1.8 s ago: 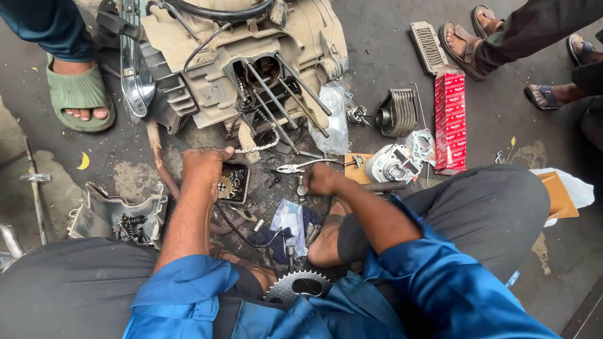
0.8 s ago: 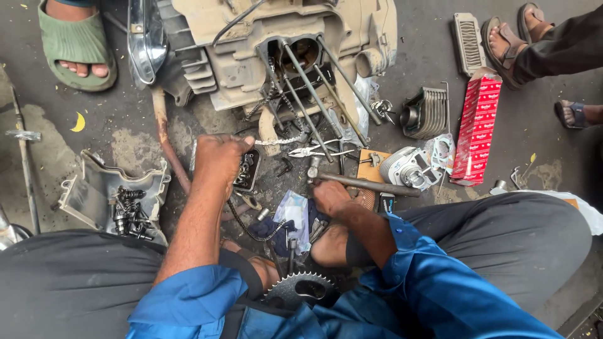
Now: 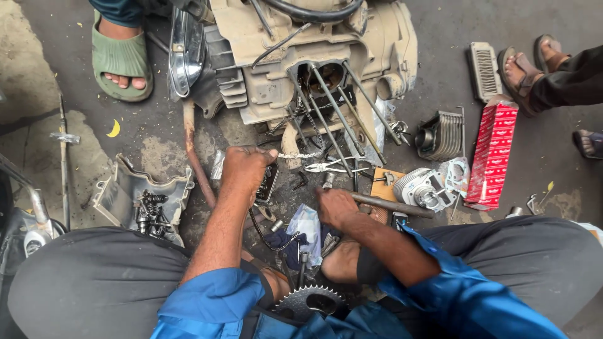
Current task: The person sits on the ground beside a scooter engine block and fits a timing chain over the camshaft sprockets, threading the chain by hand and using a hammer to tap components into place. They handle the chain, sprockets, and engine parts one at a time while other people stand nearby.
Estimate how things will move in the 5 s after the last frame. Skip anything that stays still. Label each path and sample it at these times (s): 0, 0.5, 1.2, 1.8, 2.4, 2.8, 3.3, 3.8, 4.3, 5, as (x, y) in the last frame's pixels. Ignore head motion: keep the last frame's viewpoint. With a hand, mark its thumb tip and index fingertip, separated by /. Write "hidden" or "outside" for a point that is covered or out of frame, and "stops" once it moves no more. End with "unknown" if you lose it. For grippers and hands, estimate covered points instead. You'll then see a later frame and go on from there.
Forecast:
metal timing chain: (301, 155) (315, 146) (316, 130) (315, 146) (301, 146) (301, 147) (300, 146) (301, 139) (304, 123) (304, 118)
left hand: (276, 154)/(272, 159) (281, 149)/(273, 153) (284, 150)/(275, 154) (283, 147)/(276, 154) (281, 145)/(275, 150) (281, 145)/(275, 150) (281, 145)/(275, 150) (282, 144)/(275, 148) (280, 149)/(281, 137) (287, 152)/(287, 142)
right hand: (324, 210)/(321, 192) (313, 185)/(311, 162) (314, 154)/(318, 145) (316, 176)/(312, 164) (314, 147)/(309, 142) (311, 147)/(307, 143) (307, 148)/(305, 143) (306, 148)/(305, 146) (302, 145)/(301, 142) (300, 146)/(299, 141)

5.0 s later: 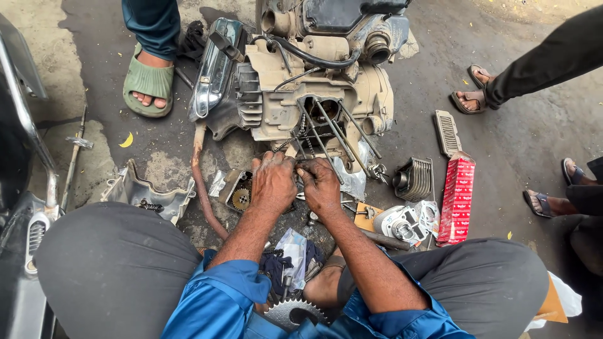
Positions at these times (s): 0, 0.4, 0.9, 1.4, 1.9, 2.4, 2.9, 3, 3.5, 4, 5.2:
metal timing chain: (305, 149) (304, 149) (303, 147) (304, 155) (312, 170) (310, 168) (306, 143) (305, 143) (303, 143) (304, 141) (302, 137)
ball-peen hammer: (372, 236) (372, 236) (372, 236) (372, 236) (367, 234) (357, 221) (326, 194) (330, 186) (333, 185) (331, 184) (328, 187)
left hand: (286, 177)/(287, 168) (293, 177)/(291, 163) (293, 170)/(295, 153) (296, 168)/(296, 162) (302, 172)/(298, 173) (300, 170)/(297, 170) (297, 172)/(300, 170) (298, 173)/(299, 170) (298, 173)/(298, 170) (296, 173)/(297, 170) (293, 171)/(294, 168)
right hand: (300, 172)/(299, 168) (299, 172)/(298, 167) (299, 171)/(299, 167) (314, 179)/(315, 169) (338, 229)/(337, 222) (343, 224)/(350, 218) (330, 203)/(336, 202) (331, 204)/(338, 197) (333, 202)/(343, 191) (332, 200)/(342, 185) (329, 204)/(340, 190)

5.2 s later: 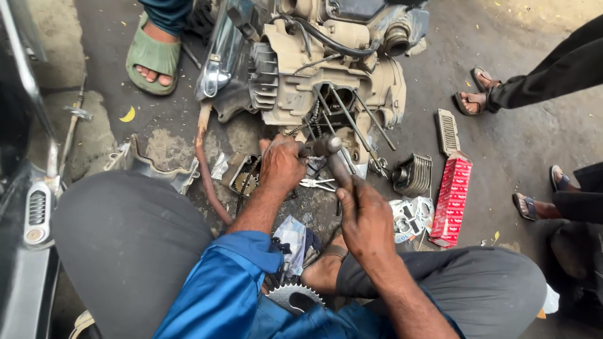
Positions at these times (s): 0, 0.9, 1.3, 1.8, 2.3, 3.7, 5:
metal timing chain: (311, 127) (310, 137) (305, 136) (298, 139) (293, 141) (301, 144) (307, 128)
ball-peen hammer: (343, 175) (340, 194) (379, 227) (380, 222) stops
left hand: (299, 161)/(301, 157) (297, 160)/(299, 156) (296, 162)/(299, 150) (307, 169)/(306, 161) (294, 181)/(290, 173) (294, 186)/(299, 191) (299, 182)/(295, 185)
right hand: (339, 194)/(349, 180) (340, 204)/(351, 188) (338, 225)/(333, 211) (306, 158)/(291, 156) (302, 163)/(296, 170) (301, 159)/(293, 166) (305, 136)/(298, 145)

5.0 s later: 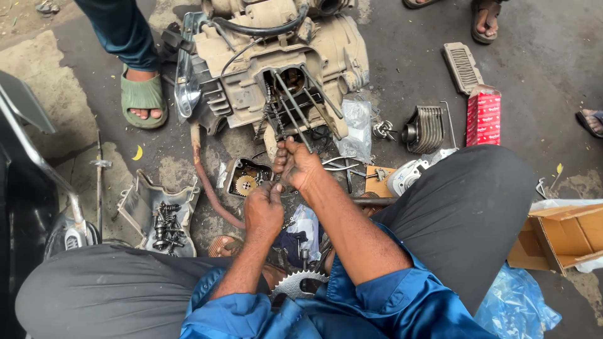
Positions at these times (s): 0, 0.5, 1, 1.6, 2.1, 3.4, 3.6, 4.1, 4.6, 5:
metal timing chain: (280, 130) (276, 130) (273, 131) (284, 131) (278, 158) (278, 155) (280, 156) (278, 160) (275, 159) (273, 159)
left hand: (280, 185)/(280, 189) (285, 194)/(279, 194) (275, 199)/(273, 202) (273, 189)/(272, 189) (277, 190)/(278, 185) (284, 192)/(283, 188) (285, 192)/(282, 188) (284, 194)/(282, 185) (283, 194)/(280, 184) (278, 189)/(279, 189)
right hand: (288, 136)/(282, 147) (280, 139)/(278, 151) (278, 140)/(276, 153) (286, 139)/(282, 148) (280, 138)/(275, 148) (282, 174)/(287, 180) (283, 173)/(289, 180) (283, 191)/(289, 184) (285, 183)/(285, 182) (283, 180)/(283, 187)

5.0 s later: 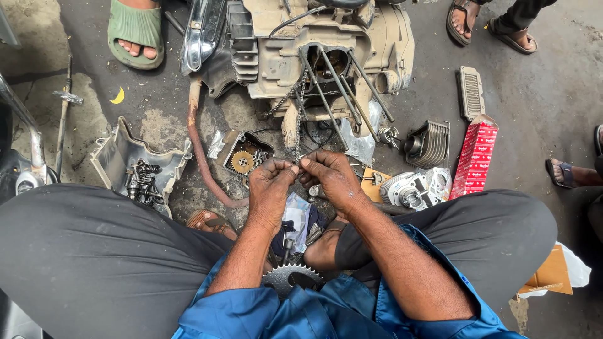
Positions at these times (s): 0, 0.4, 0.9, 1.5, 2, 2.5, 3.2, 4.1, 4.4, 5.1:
metal timing chain: (298, 137) (299, 140) (303, 120) (304, 114) (300, 118) (300, 123) (284, 140) (294, 135) (297, 126) (308, 124)
left hand: (296, 170)/(296, 169) (297, 173)/(297, 168) (291, 167)/(290, 159) (276, 168)/(274, 163) (270, 179)/(272, 165) (268, 173)/(270, 161) (250, 87)/(248, 86) (292, 98)/(287, 91) (292, 100)/(287, 95) (311, 125)/(306, 119)
right hand: (304, 162)/(299, 168) (305, 164)/(300, 162) (305, 162)/(297, 146) (296, 161)/(286, 152) (300, 164)/(285, 153) (298, 163)/(284, 153) (298, 190)/(282, 185) (299, 174)/(294, 163) (310, 179)/(299, 163) (314, 182)/(305, 164)

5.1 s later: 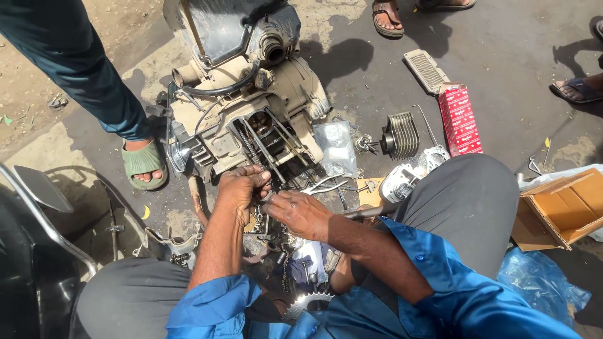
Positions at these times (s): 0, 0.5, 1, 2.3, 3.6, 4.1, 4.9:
left hand: (265, 173)/(261, 170) (262, 176)/(260, 175) (267, 178)/(266, 177) (277, 182)/(272, 178) (276, 192)/(267, 181) (269, 197)/(266, 187) (258, 204)/(255, 183)
right hand: (285, 219)/(266, 209) (286, 209)/(265, 202) (279, 195)/(276, 190) (281, 191)/(288, 187) (281, 189)/(278, 188) stops

